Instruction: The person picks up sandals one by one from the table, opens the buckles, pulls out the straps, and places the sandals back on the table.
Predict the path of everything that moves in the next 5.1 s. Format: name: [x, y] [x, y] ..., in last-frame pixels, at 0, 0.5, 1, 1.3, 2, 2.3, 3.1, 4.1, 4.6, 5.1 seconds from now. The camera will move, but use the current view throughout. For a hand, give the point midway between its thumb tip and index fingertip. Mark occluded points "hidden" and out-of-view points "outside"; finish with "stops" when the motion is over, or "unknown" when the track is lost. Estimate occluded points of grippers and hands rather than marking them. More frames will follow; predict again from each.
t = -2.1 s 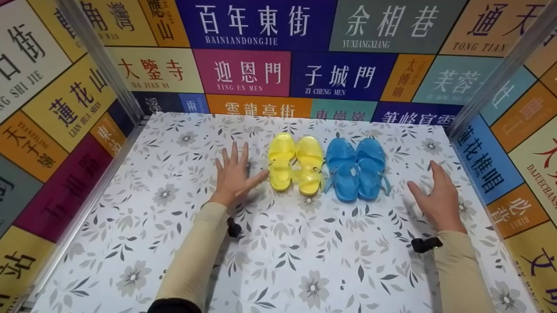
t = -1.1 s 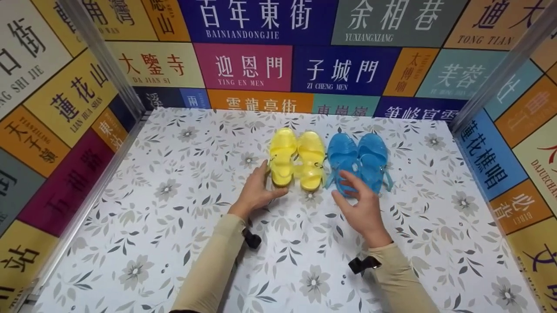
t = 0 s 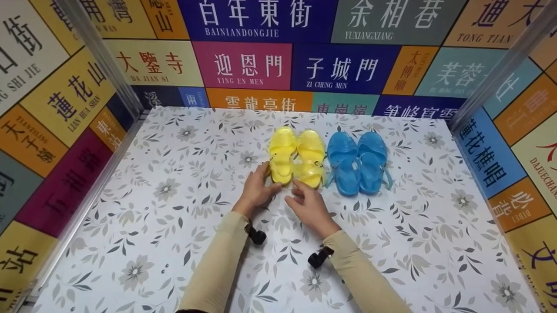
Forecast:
yellow plastic sandal: [282, 156] [282, 156] [282, 156] [282, 156] [281, 161] [281, 164] [279, 174] stops
left hand: [281, 168] [279, 167] [280, 167] [280, 167] [279, 174] [278, 177] [278, 189] [273, 189] stops
right hand: [296, 183] [294, 179] [293, 177] [292, 178] [290, 184] [289, 185] [290, 197] [298, 180] [276, 173] [276, 178]

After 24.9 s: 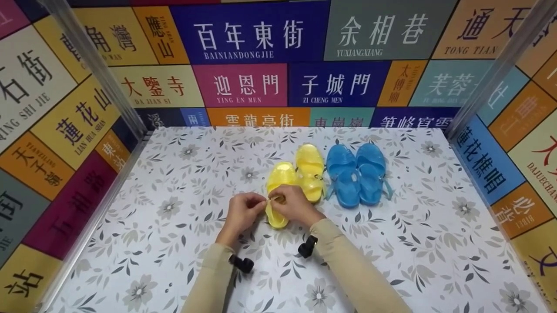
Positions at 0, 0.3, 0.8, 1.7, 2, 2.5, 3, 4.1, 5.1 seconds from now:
right hand: [276, 195] [276, 196] [276, 196] [275, 190] [277, 188] [273, 186] [275, 184] [276, 191] [278, 193]

